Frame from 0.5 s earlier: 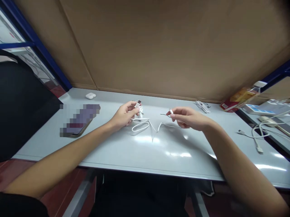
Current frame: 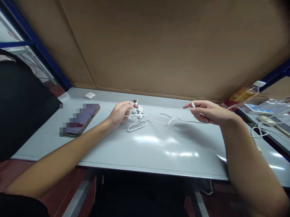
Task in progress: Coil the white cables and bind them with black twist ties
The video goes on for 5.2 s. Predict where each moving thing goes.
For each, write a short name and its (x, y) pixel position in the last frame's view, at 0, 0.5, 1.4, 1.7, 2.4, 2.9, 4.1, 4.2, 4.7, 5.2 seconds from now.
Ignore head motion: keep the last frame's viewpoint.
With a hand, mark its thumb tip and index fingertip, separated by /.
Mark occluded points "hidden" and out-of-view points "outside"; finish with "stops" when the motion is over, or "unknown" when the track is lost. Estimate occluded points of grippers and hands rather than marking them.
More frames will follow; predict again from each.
white cable: (147, 121) (153, 125) (151, 127) (153, 129) (157, 129) (152, 121) (154, 117) (155, 120) (159, 123) (157, 121)
black twist tie: (166, 115) (166, 115) (166, 115) (166, 115) (166, 115) (169, 114) (154, 122) (153, 122) hidden hidden
left hand: (134, 108)/(137, 109) (147, 124)/(149, 120) (149, 129)/(151, 128) (152, 130)/(155, 128) (153, 133)/(152, 130) (147, 124)/(144, 127) (150, 117)/(146, 129) (152, 119)/(147, 130) (156, 123)/(157, 130) (152, 119)/(150, 117)
right hand: (190, 110)/(184, 109) (167, 124)/(167, 122) (155, 131)/(154, 129) (159, 133)/(159, 133) (155, 135)/(148, 121) (167, 118)/(167, 115) (152, 125)/(155, 131) (152, 129)/(152, 124) (152, 131)/(150, 122) (152, 127)/(152, 128)

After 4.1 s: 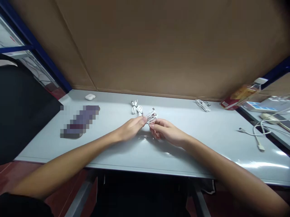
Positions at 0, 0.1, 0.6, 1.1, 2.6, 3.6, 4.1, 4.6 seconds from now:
white cable: (151, 118) (152, 120) (156, 123) (154, 121) (154, 121) (153, 118) stops
black twist tie: (148, 123) (147, 122) hidden hidden hidden hidden hidden (153, 117)
left hand: (147, 117)/(143, 129) (149, 119)/(145, 130) (152, 123)/(155, 130) (149, 119)/(148, 117) (153, 124)/(150, 131) (153, 122)/(149, 128) (154, 122)/(147, 124) (152, 130)/(150, 112)
right hand: (149, 125)/(152, 131) (149, 129)/(149, 124) (149, 131)/(147, 123) (149, 127)/(149, 128) (151, 124)/(154, 119) (151, 120)/(155, 116) (150, 122)/(150, 129) (156, 120)/(155, 123)

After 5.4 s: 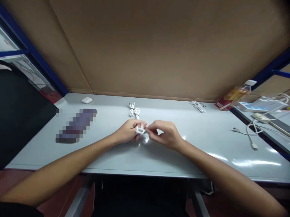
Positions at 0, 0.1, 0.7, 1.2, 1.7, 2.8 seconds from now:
white cable: (142, 131) (146, 124) (147, 123) (142, 124) (143, 120) (142, 110)
black twist tie: (145, 129) (147, 126) (147, 124) (142, 123) (143, 121) (142, 110)
left hand: (148, 123)/(142, 133) (146, 122)/(141, 136) (148, 133)/(144, 128) (140, 123)/(141, 117) (140, 122)/(139, 114) (138, 117)/(140, 113)
right hand: (149, 130)/(148, 134) (152, 125)/(151, 129) (151, 125)/(151, 129) (145, 134)/(143, 124) (146, 129)/(141, 124) (144, 118)/(141, 112)

